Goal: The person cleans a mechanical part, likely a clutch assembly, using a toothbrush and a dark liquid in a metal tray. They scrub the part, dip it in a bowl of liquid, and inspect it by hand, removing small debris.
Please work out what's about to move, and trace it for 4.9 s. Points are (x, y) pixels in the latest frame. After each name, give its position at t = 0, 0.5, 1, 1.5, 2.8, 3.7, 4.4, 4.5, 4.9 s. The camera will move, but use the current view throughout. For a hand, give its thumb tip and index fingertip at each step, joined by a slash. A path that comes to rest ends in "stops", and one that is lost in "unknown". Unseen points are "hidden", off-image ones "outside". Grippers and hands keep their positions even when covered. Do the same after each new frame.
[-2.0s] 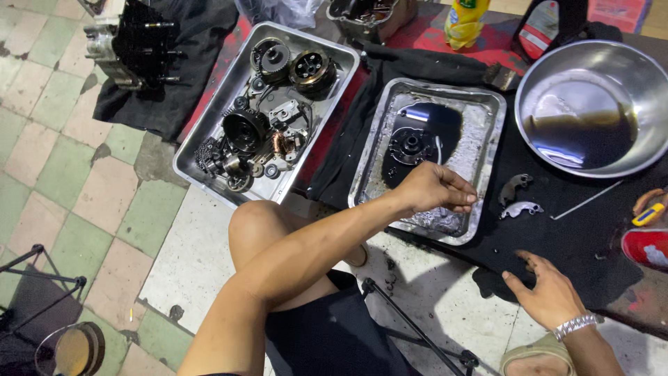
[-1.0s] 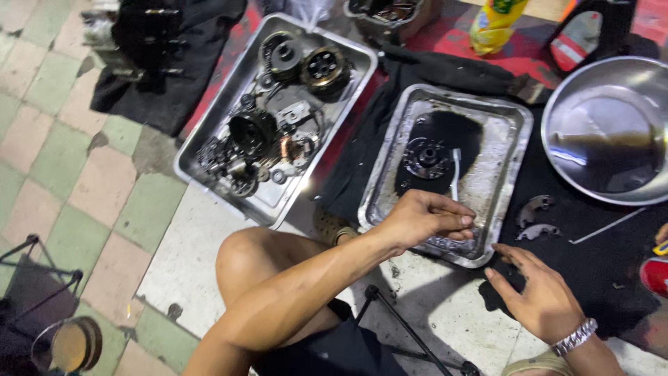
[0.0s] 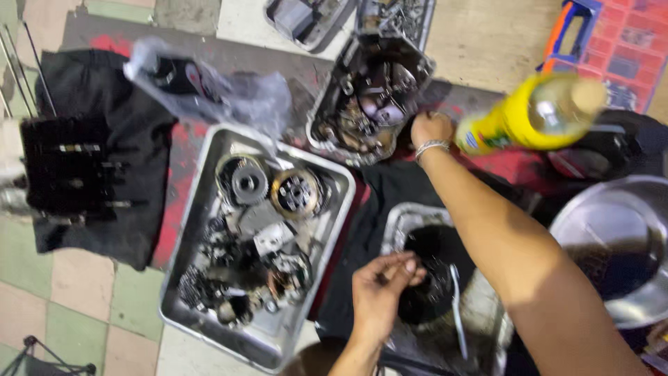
left hand: (412, 261)/(413, 254) (390, 236)/(390, 230) (379, 235)/(379, 229) (376, 10)/(374, 10) (410, 11)/(399, 16) (486, 286)/(485, 246) (400, 317)/(400, 303) (402, 322)/(403, 310) (423, 301)/(421, 295)
right hand: (422, 117)/(419, 123) (427, 141)/(444, 136) (433, 137)/(445, 130) (431, 154)/(444, 137) (436, 150)/(457, 140) outside/(524, 370) outside/(543, 371) outside outside

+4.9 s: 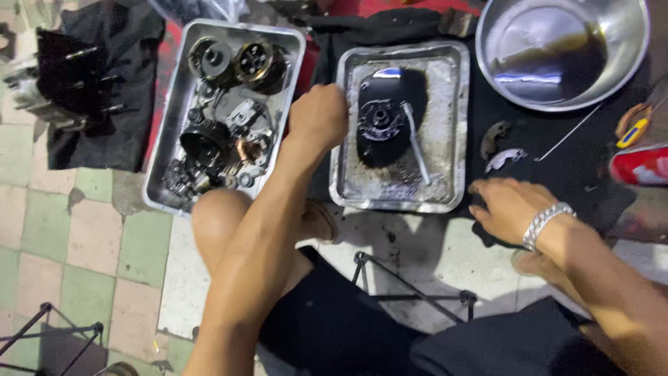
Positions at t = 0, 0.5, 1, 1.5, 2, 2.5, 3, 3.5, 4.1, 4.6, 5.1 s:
white toothbrush: (416, 144) (416, 144) (380, 136) (417, 150) (519, 167) (547, 222) (567, 227) (560, 228) (564, 223) (559, 224) (555, 223)
curved clutch shoe: (493, 137) (493, 137) (493, 137) (493, 137) (493, 137) (553, 178) (525, 148) (468, 127) (413, 108) stops
curved clutch shoe: (504, 158) (504, 158) (504, 158) (504, 158) (504, 158) (547, 188) (526, 159) (475, 141) (425, 124) stops
left hand: (335, 111)/(335, 109) (338, 106)/(340, 101) (344, 101)/(343, 86) (364, 130)/(365, 129) (453, 131)/(447, 120) (479, 152)/(472, 142) (483, 159)/(484, 151) (462, 135)/(447, 117) (474, 218)/(475, 212) (521, 244)/(527, 226) (536, 249)/(549, 237)
right hand: (471, 205)/(472, 185) (428, 154)/(433, 147) (400, 156)/(421, 147) (430, 178)/(440, 160) (483, 197)/(501, 194) (505, 250)/(521, 243) (520, 254)/(539, 247) stops

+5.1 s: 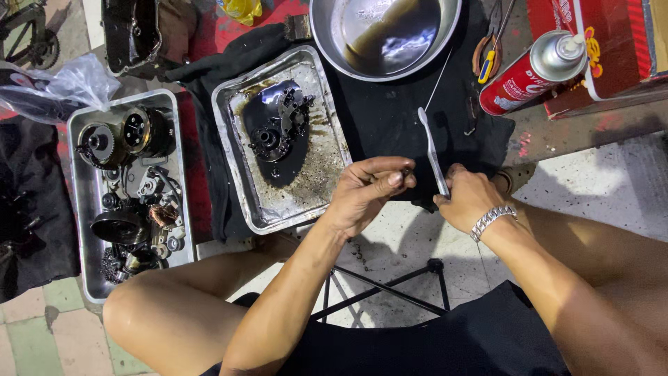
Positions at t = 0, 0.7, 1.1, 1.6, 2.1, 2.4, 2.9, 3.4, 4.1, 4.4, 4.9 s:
white toothbrush: (432, 151) (431, 154) (407, 163) (344, 159) (286, 138) (247, 124) stops
round clutch plate with hub: (268, 140) (268, 140) (268, 140) (268, 140) (282, 158) (276, 159) (259, 153) (243, 147) stops
dark oily curved clutch shoe: hidden hidden hidden hidden hidden hidden (286, 133) (247, 138) (247, 139) (251, 143) (254, 139)
left hand: (396, 178)/(406, 164) (393, 166)/(409, 171) (398, 184)/(396, 173) (339, 223)/(338, 213) (268, 172)/(268, 164) (265, 173)/(263, 168) (260, 171)/(257, 163) (275, 165)/(276, 154) (273, 161)/(279, 154) stops
right hand: (437, 198)/(449, 184) (434, 205)/(447, 190) (429, 206)/(440, 194) (411, 181)/(418, 162) (336, 131)/(334, 119) (318, 140)/(305, 121) (334, 139)/(329, 127) (313, 152)/(311, 131) (315, 159)/(316, 143) (321, 155)/(327, 146) (323, 144)/(329, 144)

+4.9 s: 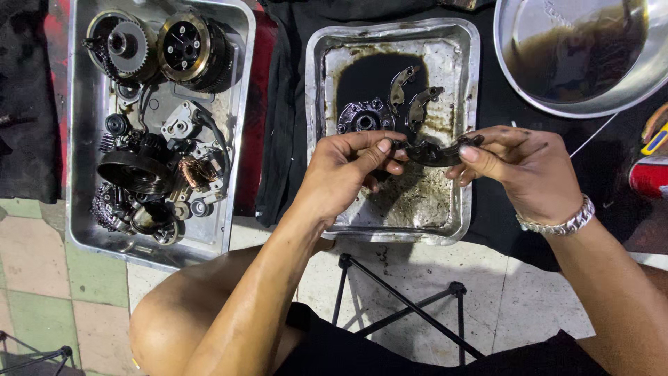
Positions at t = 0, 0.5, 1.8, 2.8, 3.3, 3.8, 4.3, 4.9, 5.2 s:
round clutch plate with hub: (365, 123) (365, 123) (366, 124) (372, 133) (392, 140) (405, 146) (406, 144) (402, 145) (396, 153)
dark oily curved clutch shoe: (438, 154) (461, 132) (410, 200) (410, 206) stops
left hand: (388, 146)/(402, 138) (348, 110)/(359, 116) (345, 134)/(346, 116) (348, 137)/(350, 130) (356, 150)/(357, 136) (366, 156)/(367, 137) (359, 150)/(358, 130) (351, 148)/(350, 128) (371, 166)/(375, 149)
right hand: (467, 152)/(465, 148) (484, 136)/(485, 133) (429, 202)/(432, 186) (426, 182)/(431, 170) (428, 157)/(421, 138) (432, 156)/(427, 157) (430, 170)/(424, 150) (428, 173)/(421, 151) (407, 190)/(418, 147)

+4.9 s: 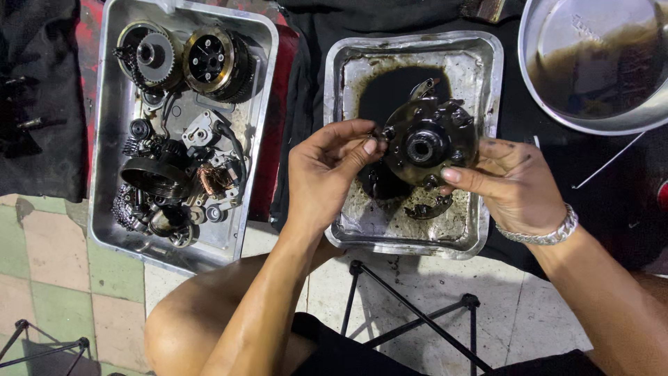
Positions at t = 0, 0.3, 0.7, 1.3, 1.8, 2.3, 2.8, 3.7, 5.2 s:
round clutch plate with hub: (426, 145) (417, 152) (420, 160) (418, 166) (416, 154) (411, 155) (412, 151) (412, 153) (408, 155)
left hand: (371, 145)/(371, 124) (390, 164)/(393, 146) (393, 175)/(399, 160) (390, 179)/(389, 157) (390, 168)/(397, 152) (349, 155)/(361, 146) (363, 158)/(371, 144) stops
right hand: (450, 175)/(442, 151) (426, 192)/(440, 147) (411, 213)/(416, 166) (410, 209)/(410, 176) (420, 193)/(434, 154) (461, 153)/(446, 154) (456, 152)/(447, 140) (452, 155)/(446, 142) (454, 155)/(450, 147)

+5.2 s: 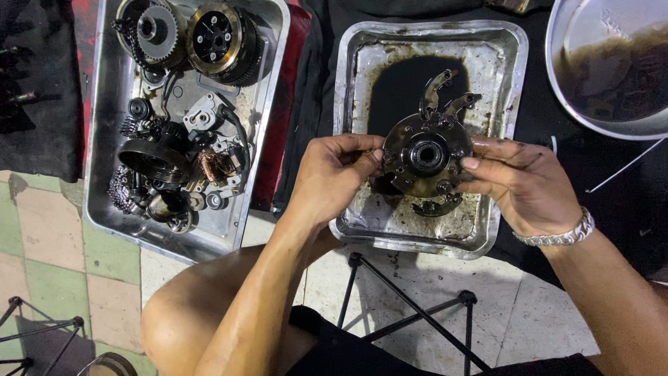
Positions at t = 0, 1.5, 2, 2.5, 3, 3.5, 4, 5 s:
round clutch plate with hub: (426, 155) (439, 191) (451, 209) (481, 202) (476, 215) (476, 218) (520, 194) (517, 197)
curved clutch shoe: (459, 104) (459, 104) (459, 104) (459, 104) (459, 104) (459, 104) (441, 101) (422, 136)
left hand: (380, 154)/(387, 142) (420, 167)/(421, 151) (443, 187)/(451, 166) (439, 194)/(447, 169) (457, 233)/(439, 225) (452, 242)/(446, 228) (428, 114)/(420, 100) (410, 145)/(413, 137)
right hand: (474, 158)/(469, 149) (461, 215)/(460, 188) (478, 228)/(471, 201) (517, 223)/(512, 204) (508, 235)/(504, 212) (507, 242)/(503, 223) (542, 223)/(545, 208) (543, 225)/(543, 209)

